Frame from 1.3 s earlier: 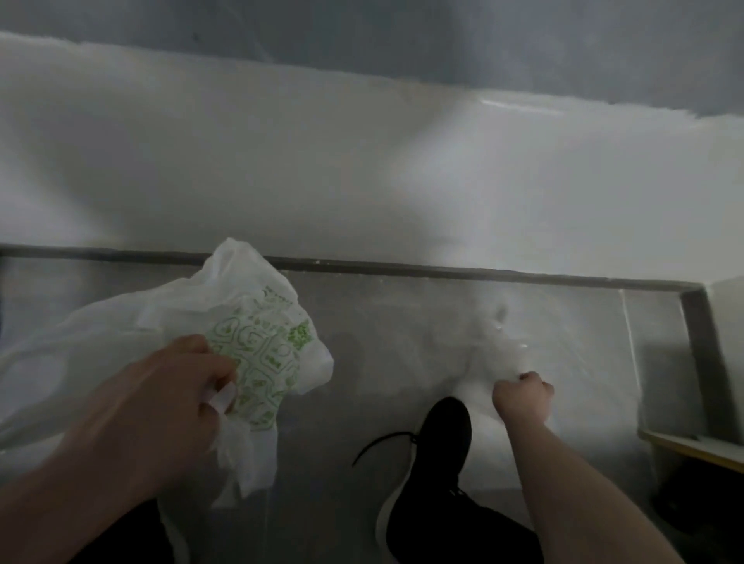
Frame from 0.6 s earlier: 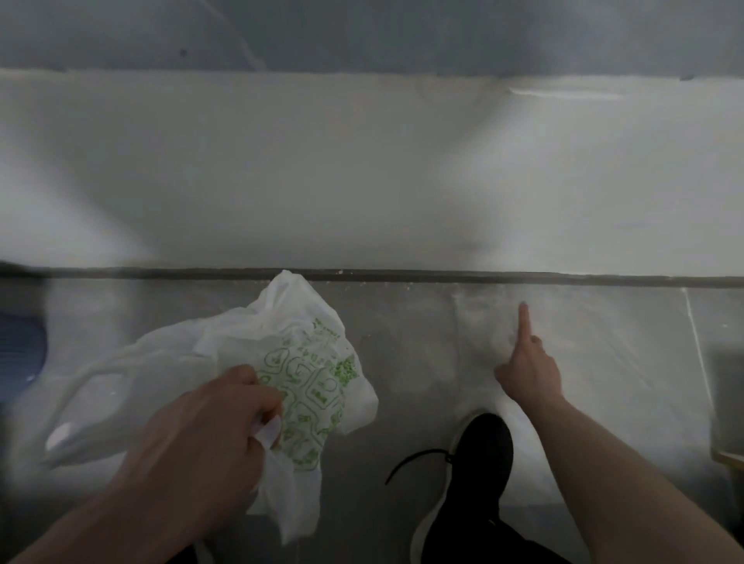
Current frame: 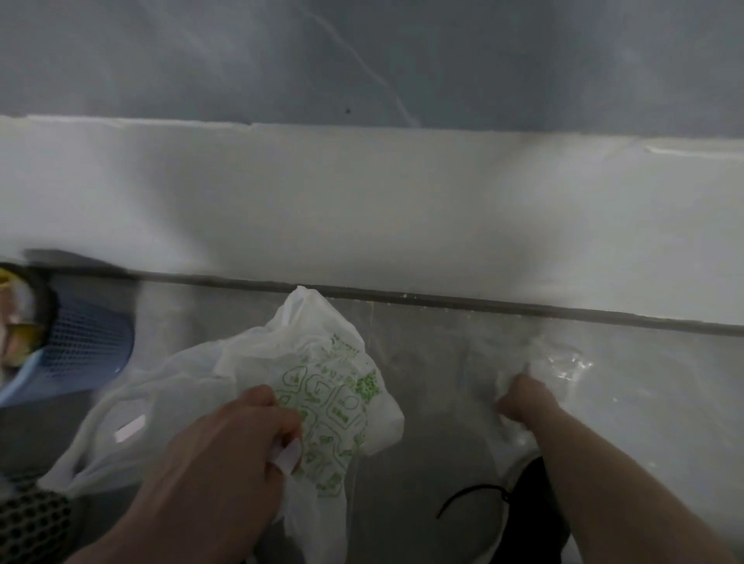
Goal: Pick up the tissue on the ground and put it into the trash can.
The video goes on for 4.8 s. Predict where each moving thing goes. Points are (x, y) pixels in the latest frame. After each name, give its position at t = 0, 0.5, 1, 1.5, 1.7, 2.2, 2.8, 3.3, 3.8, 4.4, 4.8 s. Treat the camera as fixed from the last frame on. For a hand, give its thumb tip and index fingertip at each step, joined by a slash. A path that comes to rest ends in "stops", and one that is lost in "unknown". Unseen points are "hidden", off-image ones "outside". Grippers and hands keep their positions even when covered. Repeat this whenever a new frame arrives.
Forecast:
white plastic bag with green print: (291, 395) (136, 312) (228, 342) (211, 328) (99, 278) outside (135, 459) (177, 468) outside outside outside
clear plastic wrap with white tissue: (529, 378) (412, 378) (539, 387) (428, 405) (332, 367) (62, 415) (151, 366) (148, 362) outside (32, 327) (18, 333)
left hand: (301, 434)/(291, 442) (130, 374)/(146, 407) (186, 401)/(218, 403) (182, 375)/(196, 399) (10, 323)/(52, 281) outside (110, 474)/(111, 434) (148, 470)/(155, 461) outside outside outside
right hand: (503, 405)/(517, 392) (432, 417)/(438, 398) (527, 406)/(553, 395) (430, 426)/(447, 410) (336, 395)/(359, 353) (77, 459)/(100, 365) (168, 386)/(165, 342) (167, 375)/(163, 337) outside/(8, 374) (37, 359)/(70, 307) (32, 369)/(44, 313)

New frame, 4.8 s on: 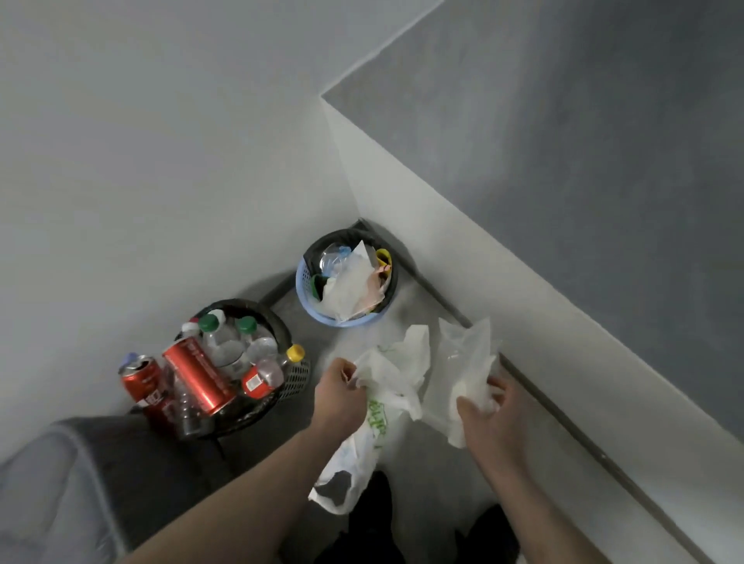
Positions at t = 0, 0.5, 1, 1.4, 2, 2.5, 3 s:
white plastic bag with green print: (381, 401) (305, 311) (293, 255) (315, 244) (335, 278) (337, 293) (323, 267)
clear plastic wrap with white tissue: (462, 378) (413, 292) (338, 206) (341, 191) (350, 235) (353, 254) (347, 222)
left hand: (357, 387)/(355, 387) (267, 317)/(283, 298) (269, 248)/(285, 237) (294, 230)/(307, 226) (325, 283)/(332, 268) (335, 297)/(331, 270) (313, 267)/(312, 254)
right hand: (460, 404)/(482, 381) (425, 312)/(441, 282) (341, 224)/(345, 211) (335, 215)/(340, 208) (347, 260)/(347, 260) (354, 270)/(352, 264) (346, 245)/(357, 222)

